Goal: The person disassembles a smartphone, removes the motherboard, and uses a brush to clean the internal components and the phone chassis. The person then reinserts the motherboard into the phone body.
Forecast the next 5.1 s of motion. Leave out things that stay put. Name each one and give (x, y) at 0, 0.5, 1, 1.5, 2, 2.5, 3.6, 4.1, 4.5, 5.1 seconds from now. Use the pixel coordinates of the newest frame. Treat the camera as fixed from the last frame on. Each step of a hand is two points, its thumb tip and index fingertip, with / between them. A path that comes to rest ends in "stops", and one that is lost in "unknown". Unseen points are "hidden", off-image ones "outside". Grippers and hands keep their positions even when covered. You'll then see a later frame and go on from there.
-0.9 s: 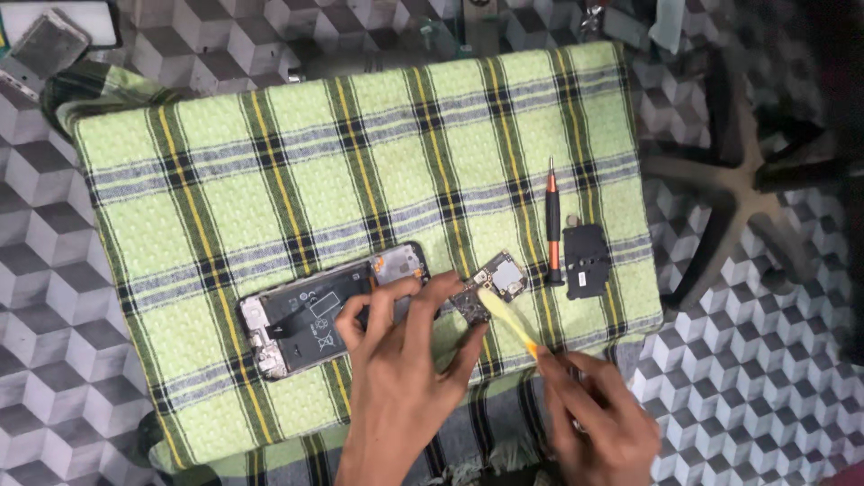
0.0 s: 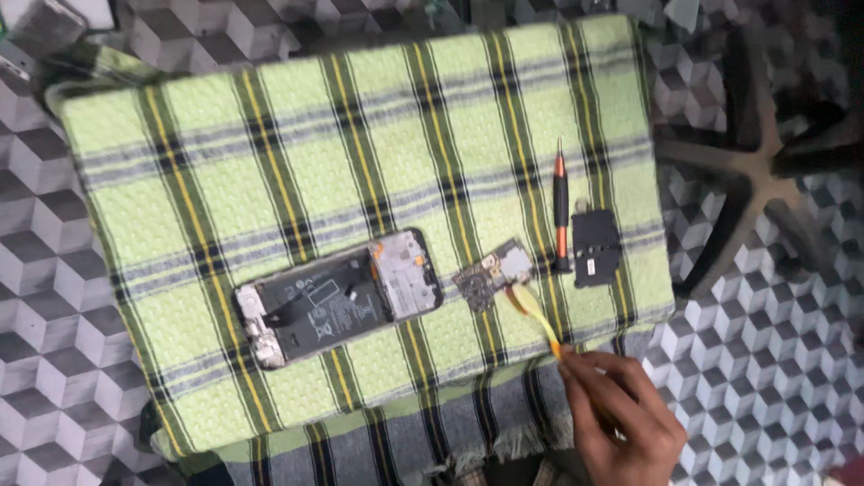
yellow and orange toothbrush: (551, 339) (560, 327) (556, 329) (558, 328) (560, 332) (561, 316) (530, 331) (533, 306) (546, 285) (533, 290)
smartphone motherboard: (493, 274) (493, 274) (493, 274) (493, 274) (493, 274) (493, 274) (508, 270) (506, 252) (502, 252) (512, 243)
left hand: (490, 331)/(472, 306) (472, 349)/(455, 329) (472, 355)/(454, 342) (525, 398)/(508, 387) (439, 285)/(440, 256) (448, 242)/(459, 233) (493, 308)/(469, 271) (484, 303)/(467, 267) (482, 306)/(466, 272) (496, 306)/(487, 299)
right hand: (573, 368)/(573, 345) (576, 359)/(581, 336) (571, 361)/(575, 335) (574, 361)/(577, 335) (573, 355)/(578, 331) (574, 341)/(580, 317) (552, 359)/(544, 337) (554, 345)/(551, 324) (566, 333)/(558, 307) (565, 331)/(558, 309)

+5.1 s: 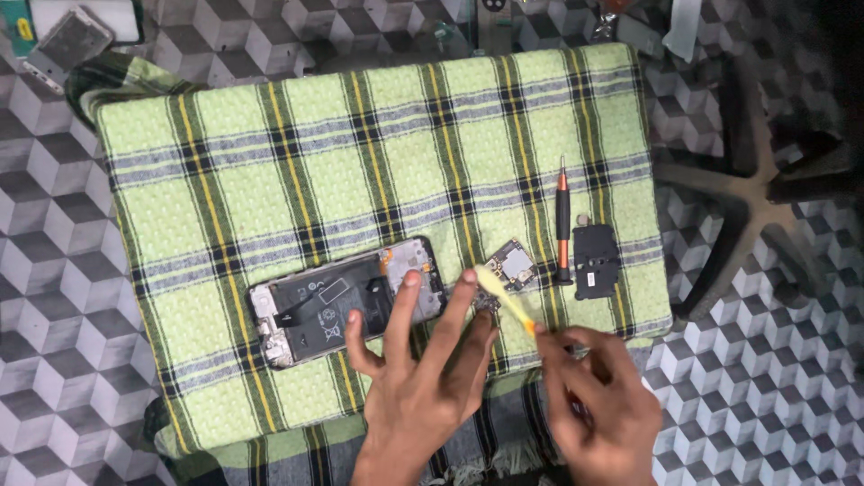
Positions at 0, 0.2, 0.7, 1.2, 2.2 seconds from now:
yellow and orange toothbrush: (524, 319) (542, 336) (547, 345) (546, 345) (507, 325)
right hand: (554, 360)/(547, 338) (563, 365)/(559, 342) (571, 376)/(564, 352) (568, 374)/(564, 357) (540, 358)/(527, 334)

